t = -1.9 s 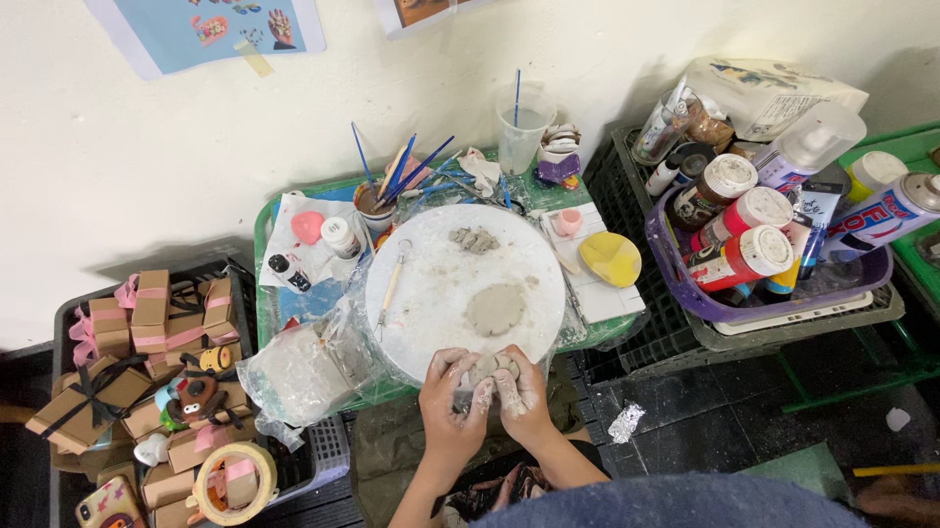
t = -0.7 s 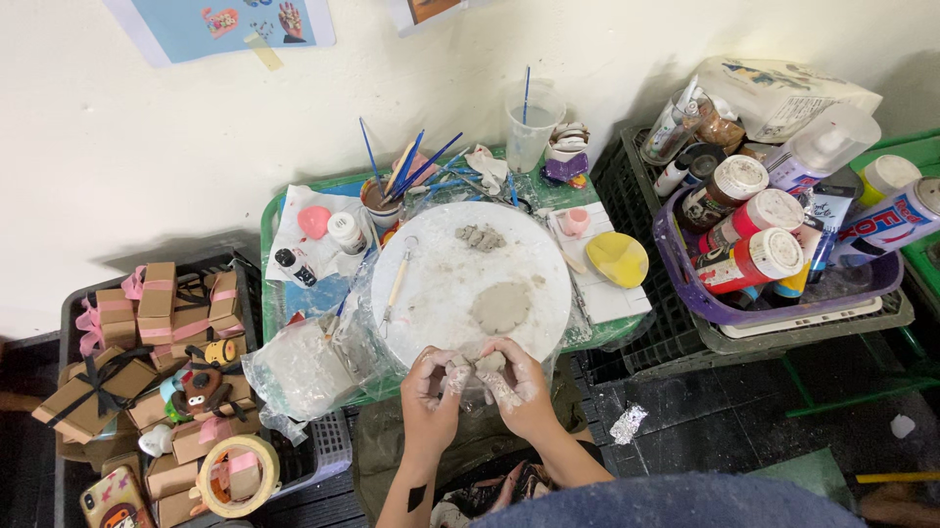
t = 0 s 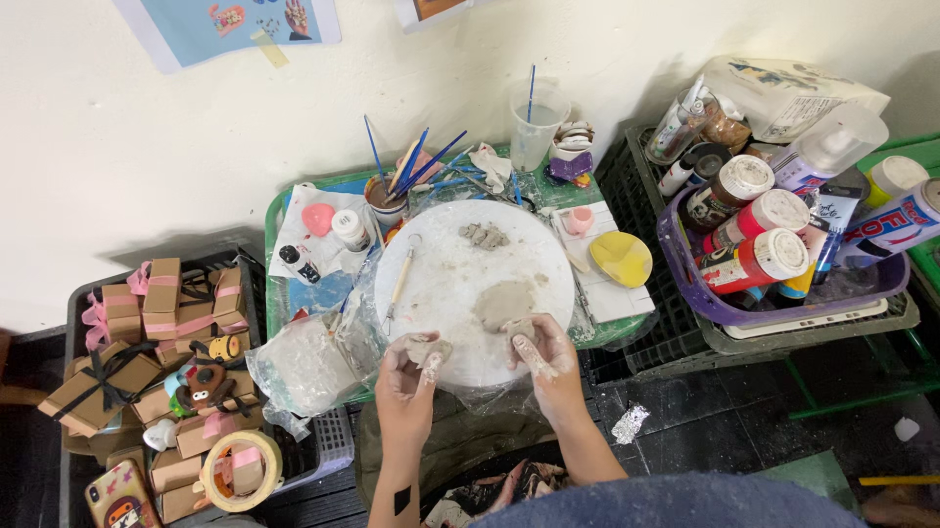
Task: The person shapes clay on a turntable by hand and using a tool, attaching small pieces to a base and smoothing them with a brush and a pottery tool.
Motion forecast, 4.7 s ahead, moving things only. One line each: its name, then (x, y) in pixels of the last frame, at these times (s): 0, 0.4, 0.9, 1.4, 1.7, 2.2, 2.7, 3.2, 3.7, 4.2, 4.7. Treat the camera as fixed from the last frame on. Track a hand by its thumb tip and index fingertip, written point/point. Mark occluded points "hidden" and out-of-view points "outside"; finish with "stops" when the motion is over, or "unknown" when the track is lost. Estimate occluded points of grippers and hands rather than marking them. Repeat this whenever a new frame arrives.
yellow round sponge: (621, 258) (621, 258) (621, 258) (621, 258) (621, 258) (621, 258) (621, 258) (621, 258) (616, 253) (611, 160) (539, 109)
gray clay lump: (426, 352) (422, 357) (458, 363) (460, 364) (436, 355) (425, 286) (422, 292) (410, 322) hidden hidden hidden
gray clay lump: (520, 331) (510, 342) (480, 363) (484, 359) (502, 355) (528, 241) (495, 215) (449, 302) (436, 292) stops
left hand: (435, 358)/(423, 338) (433, 356)/(421, 350) (466, 366)/(459, 347) (465, 363)/(460, 350) (434, 350)/(445, 347) (436, 297)/(426, 272) (430, 305)/(413, 287) (421, 337)/(402, 322) (444, 316)/(436, 291) (464, 303)/(456, 272) (450, 292)/(441, 266)
right hand: (513, 338)/(513, 324) (502, 347)/(498, 331) (473, 379)/(470, 350) (481, 369)/(473, 353) (503, 346)/(494, 360) (519, 244)/(514, 239) (482, 235)/(487, 211) (444, 320)/(432, 298) (605, 257)/(627, 210) (608, 172)/(620, 144) (542, 128)/(532, 104)

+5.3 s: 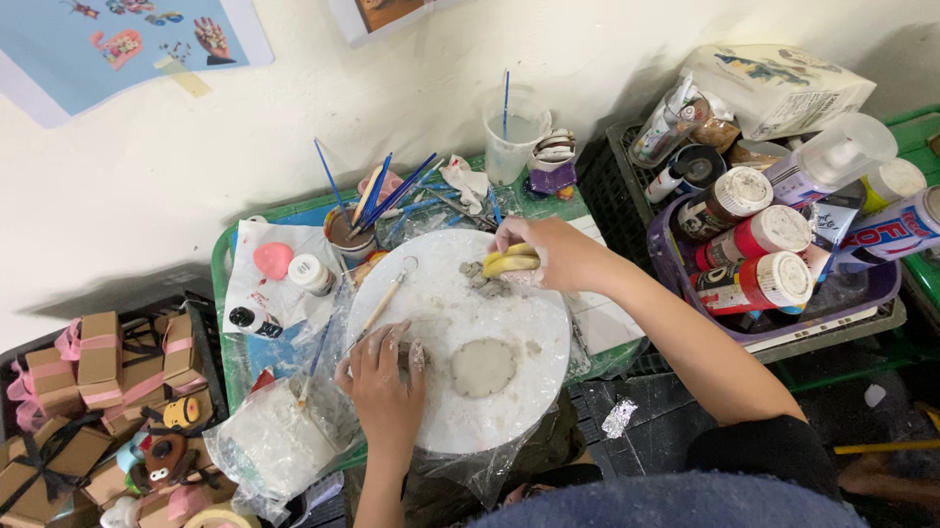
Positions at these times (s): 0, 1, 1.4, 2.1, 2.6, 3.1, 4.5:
yellow round sponge: (511, 261) (509, 265) (529, 258) (542, 263) (539, 270) (511, 278) (513, 266)
left hand: (416, 351)/(403, 324) (425, 355)/(403, 327) (462, 320)/(456, 305) (480, 291)/(479, 288) (445, 314)/(451, 297) (312, 368)/(302, 346) (408, 392)/(393, 348)
right hand: (515, 278)/(504, 247) (516, 279)/(501, 250) (528, 276)/(525, 244) (536, 282)/(539, 248) (530, 288)/(535, 255) (506, 292)/(511, 261) (506, 280)/(508, 256)

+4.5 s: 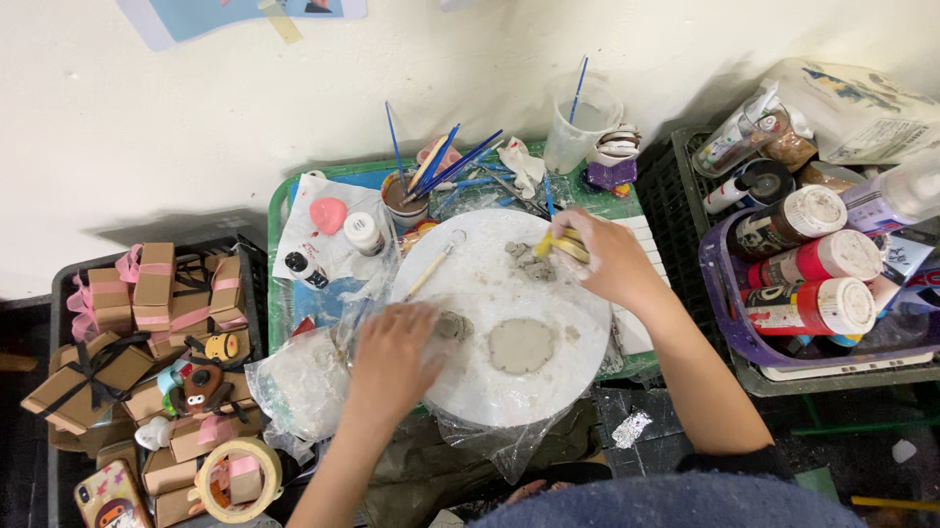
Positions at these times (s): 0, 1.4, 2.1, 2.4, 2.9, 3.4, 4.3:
yellow round sponge: (564, 245) (542, 243) (563, 243) (560, 242) (554, 245) (540, 251) (558, 250)
gray clay lump: (451, 327) (481, 268) (487, 261) (492, 255) (495, 258) (506, 262) (506, 262)
left hand: (442, 354)/(434, 309) (478, 289)/(471, 266) (488, 265)/(475, 252) (493, 261)/(492, 245) (493, 270)/(486, 248) (492, 278)/(487, 253) (451, 333)/(440, 302)
right hand: (552, 259)/(559, 235) (527, 254)/(530, 238) (545, 251)/(551, 237) (559, 260)/(546, 238) (545, 256)/(540, 238) (546, 267)/(528, 252) (568, 263)/(547, 252)

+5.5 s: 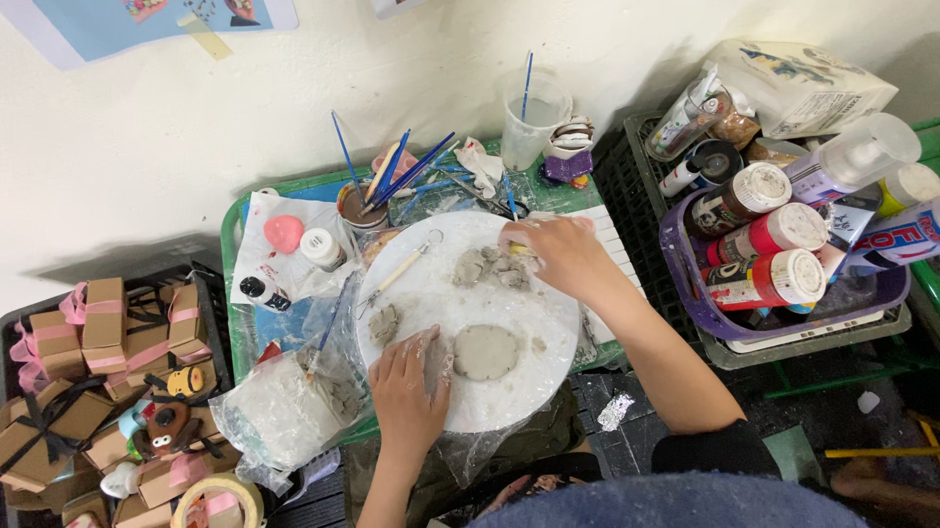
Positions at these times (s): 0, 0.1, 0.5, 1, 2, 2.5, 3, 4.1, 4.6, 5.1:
yellow round sponge: (520, 248) (512, 247) (571, 227) (627, 273) (613, 289) stops
left hand: (443, 375)/(431, 330) (444, 375)/(431, 330) (442, 378)/(429, 333) (443, 381)/(433, 335) (331, 361)/(308, 343) (289, 366)/(267, 350) (313, 365)/(294, 360) (380, 293)/(368, 274) (434, 316)/(424, 286) (424, 327)/(411, 300)
right hand: (531, 259)/(510, 246) (523, 259)/(501, 243) (565, 234)/(565, 209) (624, 272)/(635, 256) (629, 300)/(638, 278) (577, 303)/(579, 279) (478, 340)/(451, 318) (568, 251)/(569, 224) (567, 318)/(554, 291) (555, 235)/(562, 232)

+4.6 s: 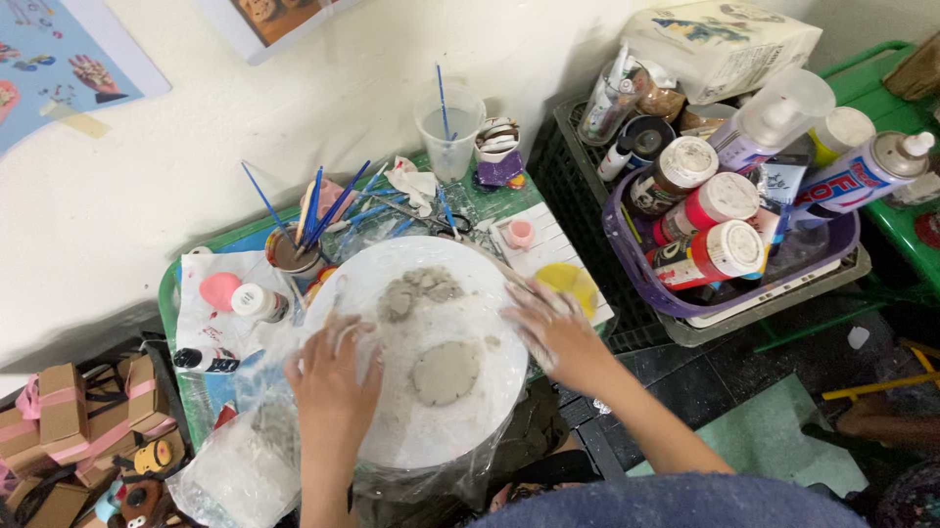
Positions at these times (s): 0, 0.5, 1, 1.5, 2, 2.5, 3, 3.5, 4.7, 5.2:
wooden modeling tool: (507, 271) (507, 271) (502, 242) (513, 259) (449, 310) (454, 306) (478, 318) (480, 313) (446, 296) (458, 297)
left hand: (377, 356)/(361, 328) (372, 366)/(355, 341) (374, 365)/(356, 341) (375, 364)/(357, 342) (405, 373)/(386, 347) (406, 376)/(387, 346) (401, 366)/(386, 337) (402, 368)/(387, 336) (402, 374)/(388, 342) (405, 379)/(389, 341)
right hand: (518, 333)/(502, 307) (502, 246)/(509, 241) (503, 257)/(506, 244) (534, 274)/(539, 259) (489, 318)/(482, 300) (501, 324)/(493, 305) (541, 351)/(509, 315) (547, 340)/(512, 306) (502, 302)/(474, 286) (516, 301)/(481, 283)

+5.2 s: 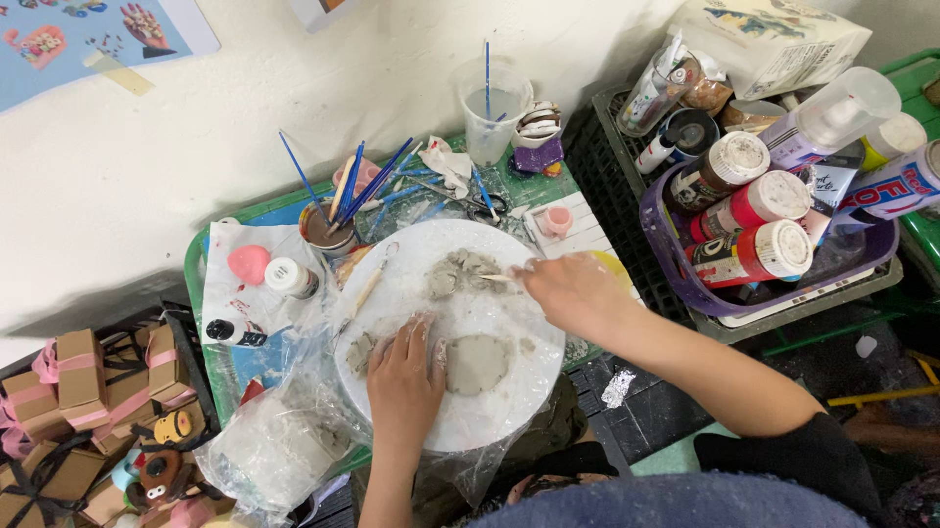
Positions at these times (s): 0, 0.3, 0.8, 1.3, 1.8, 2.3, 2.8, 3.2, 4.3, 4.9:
wooden modeling tool: (510, 279) (511, 283) (512, 290) (505, 295) (515, 295) (514, 281) (506, 270) (466, 285) (470, 290) (461, 297)
right hand: (554, 287)/(518, 266) (562, 308)/(521, 274) (569, 324)/(527, 283) (555, 318)/(513, 285) (561, 331)/(524, 286) (565, 317)/(528, 274) (558, 310)/(520, 270) (513, 317)/(478, 280) (526, 328)/(491, 286) (474, 340)/(467, 300)

